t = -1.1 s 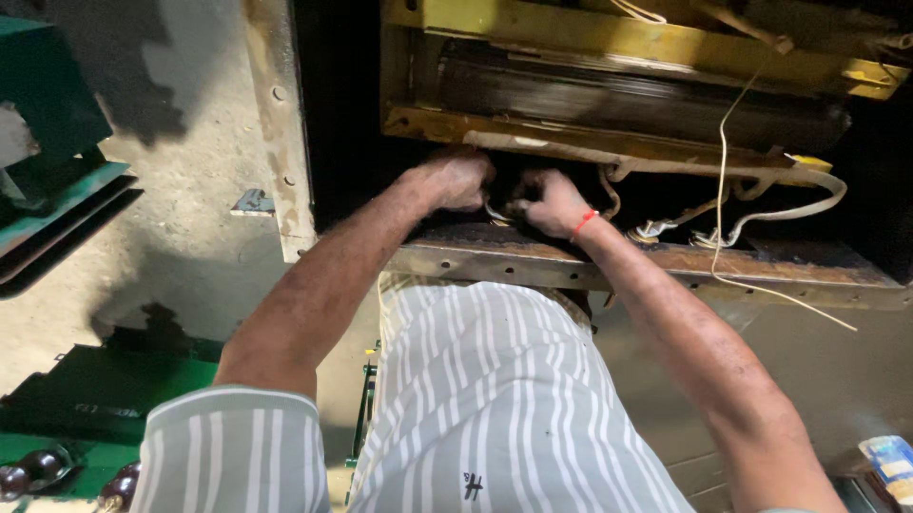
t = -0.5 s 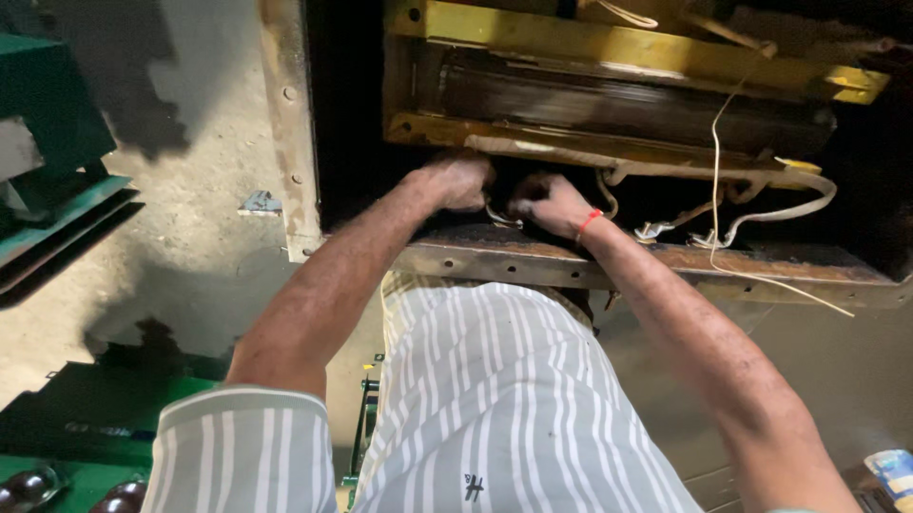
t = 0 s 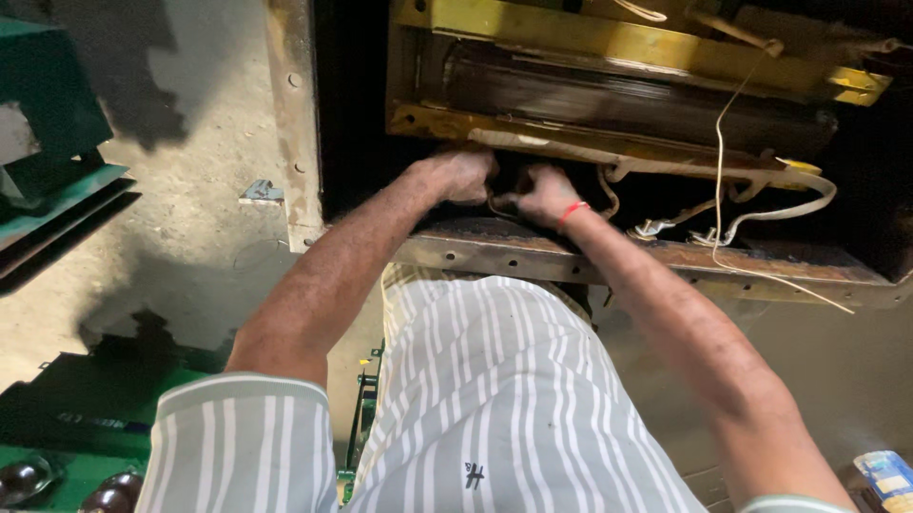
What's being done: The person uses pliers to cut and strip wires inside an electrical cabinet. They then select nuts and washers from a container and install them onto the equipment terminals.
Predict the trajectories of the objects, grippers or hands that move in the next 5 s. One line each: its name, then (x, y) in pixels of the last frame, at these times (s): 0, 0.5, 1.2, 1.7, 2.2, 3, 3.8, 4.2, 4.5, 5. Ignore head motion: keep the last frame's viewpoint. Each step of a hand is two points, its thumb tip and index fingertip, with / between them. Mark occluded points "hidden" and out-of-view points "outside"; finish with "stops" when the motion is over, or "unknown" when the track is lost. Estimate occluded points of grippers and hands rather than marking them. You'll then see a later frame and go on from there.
right hand: (476, 198)/(494, 180) (479, 191)/(496, 169) (469, 196)/(493, 155) (470, 198)/(482, 155) (475, 201)/(482, 174) (477, 196)/(488, 160) (477, 197)/(497, 171) (476, 197)/(493, 176) (470, 195)/(474, 169) (479, 200)/(503, 184)

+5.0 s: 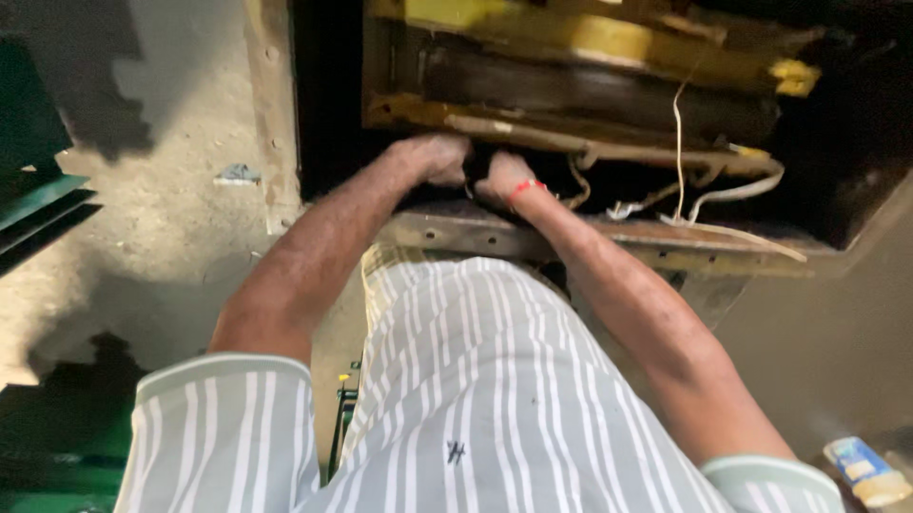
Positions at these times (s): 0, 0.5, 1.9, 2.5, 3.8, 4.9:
handful of nuts and washers: hidden hidden (557, 256) (518, 289) hidden (548, 194)
round metal washer: hidden hidden hidden (660, 330) (582, 196) (622, 244)
left hand: (469, 193)/(469, 188) (479, 182)/(475, 172) (570, 203)/(592, 216) (522, 269)/(541, 251) (571, 192)/(575, 200) (523, 151)/(567, 141)
right hand: (455, 187)/(478, 172) (456, 194)/(452, 184) (581, 246)/(583, 230) (672, 357)/(677, 315) (594, 197)/(584, 184) (642, 258)/(619, 218)

